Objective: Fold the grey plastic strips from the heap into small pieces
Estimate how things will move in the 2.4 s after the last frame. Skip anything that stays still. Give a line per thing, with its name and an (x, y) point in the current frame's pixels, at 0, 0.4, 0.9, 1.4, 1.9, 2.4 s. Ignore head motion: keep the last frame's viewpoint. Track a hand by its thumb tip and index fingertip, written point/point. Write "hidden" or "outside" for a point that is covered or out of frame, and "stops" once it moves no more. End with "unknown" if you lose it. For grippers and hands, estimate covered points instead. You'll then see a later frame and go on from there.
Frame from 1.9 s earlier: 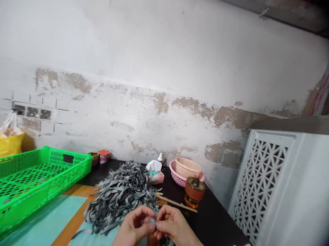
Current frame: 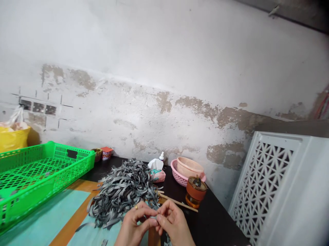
left hand: (159, 218)/(160, 219) (158, 218)/(158, 219) (158, 218)/(157, 215) (160, 223)/(154, 225) (156, 217)/(152, 222) (158, 217)/(151, 219)
right hand: (157, 215)/(161, 216) (157, 214)/(160, 216) (158, 214)/(160, 214) (156, 224)/(158, 217) (155, 216)/(153, 218) (154, 217)/(157, 220)

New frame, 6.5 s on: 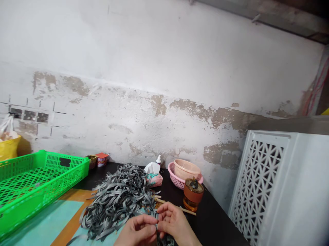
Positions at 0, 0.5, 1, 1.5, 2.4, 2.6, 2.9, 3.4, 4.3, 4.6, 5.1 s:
small folded grey plastic strip: (157, 225) (160, 229) (158, 236) (158, 238) (157, 237) (155, 239) (154, 221) (156, 218) (158, 241) (157, 239) (156, 230)
left hand: (157, 227)/(156, 224) (156, 228)/(155, 225) (160, 235)/(158, 234) (160, 237)/(157, 237) (160, 238)/(157, 235) (158, 239)/(155, 234) (152, 222)/(150, 210) (157, 221)/(158, 220) (162, 244)/outside outside (159, 226)/(159, 231)
right hand: (156, 228)/(159, 214) (162, 232)/(160, 231) (160, 240)/(161, 236) (159, 240)/(161, 236) (156, 244)/(156, 232) (155, 242)/(155, 237) (160, 228)/(161, 227) (155, 229)/(156, 229) (156, 235)/(159, 238) (156, 235)/(158, 237) (156, 234)/(159, 232)

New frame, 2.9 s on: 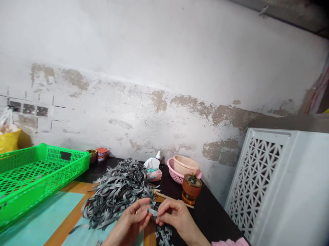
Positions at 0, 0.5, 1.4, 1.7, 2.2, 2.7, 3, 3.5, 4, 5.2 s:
small folded grey plastic strip: (153, 213) (155, 210) (156, 230) (156, 229) (155, 220) (155, 217) (155, 214) stops
left hand: (151, 214)/(149, 203) (155, 212)/(156, 212) (161, 233)/(162, 242) (161, 235)/(157, 237) (158, 217)/(157, 221) (156, 215)/(156, 218) (158, 213)/(157, 216) (157, 214)/(158, 215) (156, 214)/(158, 211) (154, 213)/(156, 213)
right hand: (159, 218)/(159, 218) (154, 220)/(154, 220) (154, 225)/(157, 228) (155, 225)/(156, 227) (155, 224)/(157, 223) (153, 221)/(158, 216) (152, 219)/(157, 215) (157, 218)/(161, 209) (157, 215)/(161, 209) (156, 215)/(159, 209)

